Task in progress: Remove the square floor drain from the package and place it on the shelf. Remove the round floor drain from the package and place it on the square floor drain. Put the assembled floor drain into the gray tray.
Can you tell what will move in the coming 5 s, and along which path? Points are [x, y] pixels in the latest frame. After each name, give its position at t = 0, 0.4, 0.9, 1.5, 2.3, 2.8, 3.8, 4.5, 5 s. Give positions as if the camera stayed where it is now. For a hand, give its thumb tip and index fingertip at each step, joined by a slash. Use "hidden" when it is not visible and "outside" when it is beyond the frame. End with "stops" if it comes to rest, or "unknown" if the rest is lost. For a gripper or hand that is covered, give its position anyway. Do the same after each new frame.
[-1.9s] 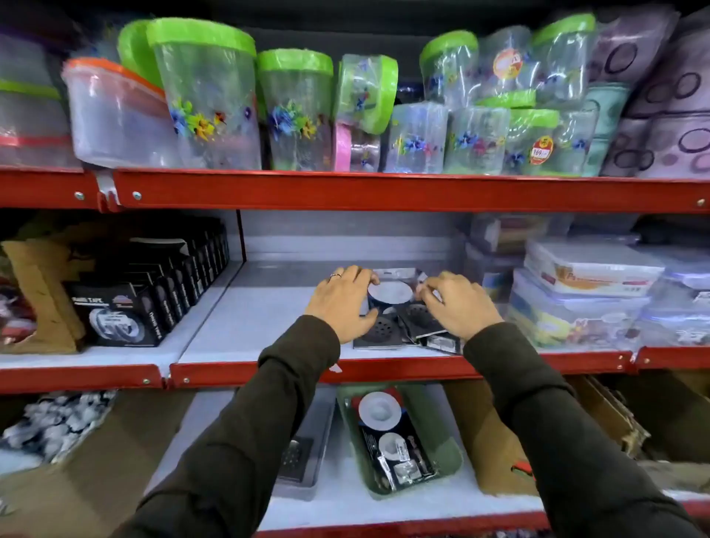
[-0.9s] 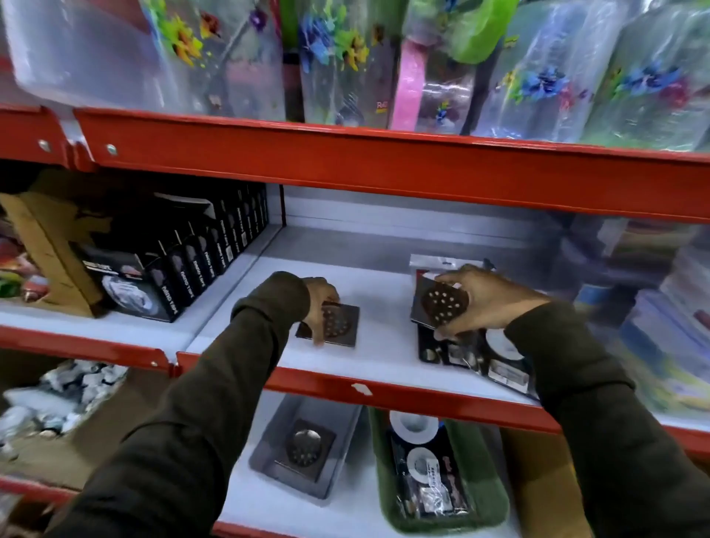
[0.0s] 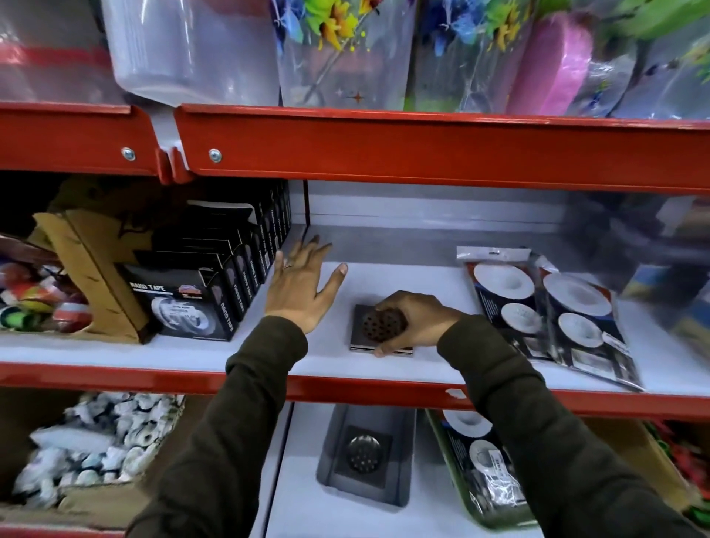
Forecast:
metal floor drain with round strainer: [380, 325] [386, 329] [386, 329] [386, 329] [386, 329] [386, 329] [404, 445] [359, 455] [358, 475]
packaged white drain strainers: [584, 323] [584, 323] [584, 323] [521, 306] [545, 323] stops
packaged white drain strainers: [513, 305] [513, 305] [519, 300] hidden hidden [499, 296] stops
left hand: [342, 266]/[329, 244] [390, 276]/[380, 246] [559, 328]/[536, 328] [522, 346]/[488, 335] [544, 358]/[513, 359] [358, 341]/[332, 307] [336, 348]/[331, 306] [334, 346]/[330, 306] [334, 347]/[325, 301]
right hand: [375, 354]/[377, 311] [438, 298]/[432, 279] [627, 357]/[632, 356] [573, 332]/[572, 322] [611, 358]/[607, 349] [411, 354]/[410, 300] [426, 512]/[405, 429] [354, 474]/[364, 439] [385, 354]/[394, 299]

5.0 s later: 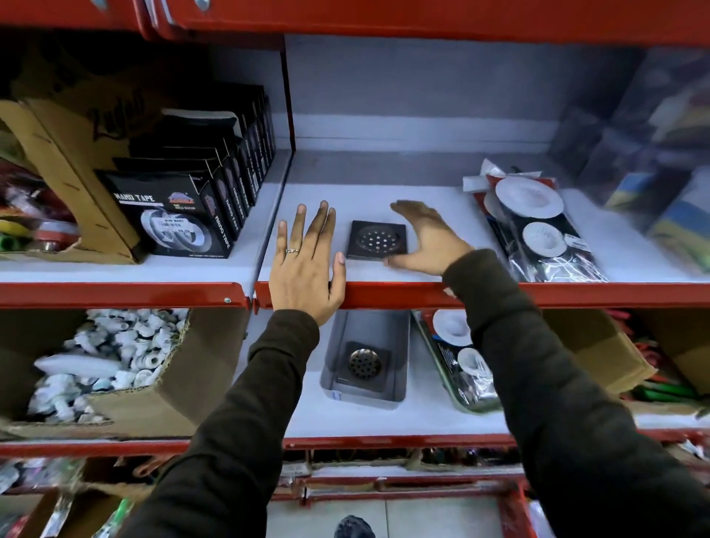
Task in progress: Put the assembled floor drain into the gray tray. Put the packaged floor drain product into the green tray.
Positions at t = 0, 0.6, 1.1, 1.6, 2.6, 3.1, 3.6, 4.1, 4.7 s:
square metal floor drain: [377, 241] [391, 238] [366, 361] [365, 360] [397, 372] [417, 380] stops
packaged white drain strainers: [539, 228] [539, 228] [539, 228] [539, 228] [590, 249] [556, 416] [541, 368] [540, 373] hidden
packaged white drain strainers: [488, 209] [488, 209] [488, 209] [488, 209] [488, 209] [488, 209] [488, 209] [499, 222] [523, 413]
left hand: [336, 254]/[324, 210] [335, 255]/[325, 214] [336, 253]/[327, 212] [336, 256]/[333, 219] [556, 274]/[542, 273] [533, 474]/[532, 472] [533, 350]/[515, 351] [532, 240]/[511, 246] [548, 507]/[542, 497]
right hand: [385, 262]/[392, 210] [394, 280]/[396, 222] [372, 394]/[379, 358] [362, 363]/[370, 348] [649, 275]/[667, 280] [624, 466]/[609, 448] [633, 331]/[616, 332] [599, 253]/[594, 241] [645, 481]/[597, 448]

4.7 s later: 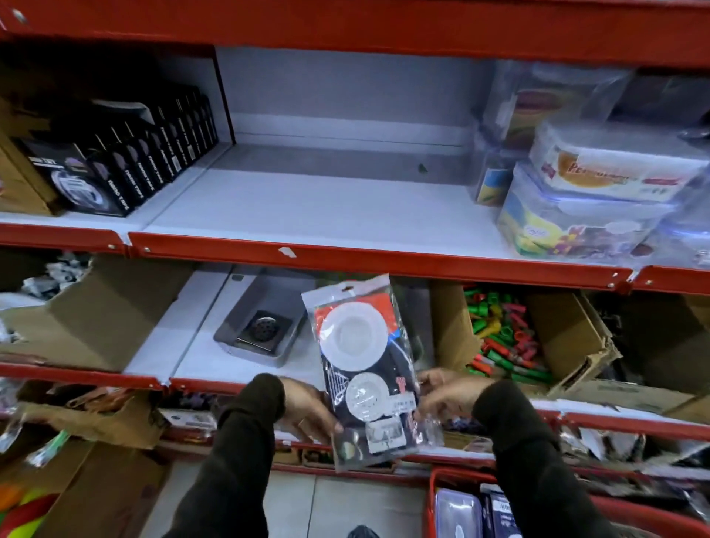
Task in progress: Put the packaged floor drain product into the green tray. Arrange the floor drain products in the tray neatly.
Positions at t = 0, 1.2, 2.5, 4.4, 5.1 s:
square metal floor drain: [263, 329] [254, 318] [262, 322] [267, 332] [267, 332]
packaged white drain strainers: [364, 372] [352, 323] [352, 323] [365, 346] [366, 339]
green plastic tray: [349, 281] [349, 281] [349, 281] [349, 281] [359, 308]
left hand: [336, 436]/[339, 431] [251, 282]/[254, 312] [268, 329]/[272, 308] [336, 286]/[337, 306] [287, 346]/[267, 338]
right hand: [419, 422]/[396, 396] [275, 313]/[267, 316] [255, 335]/[281, 297] [383, 297]/[377, 301] [352, 350]/[349, 350]

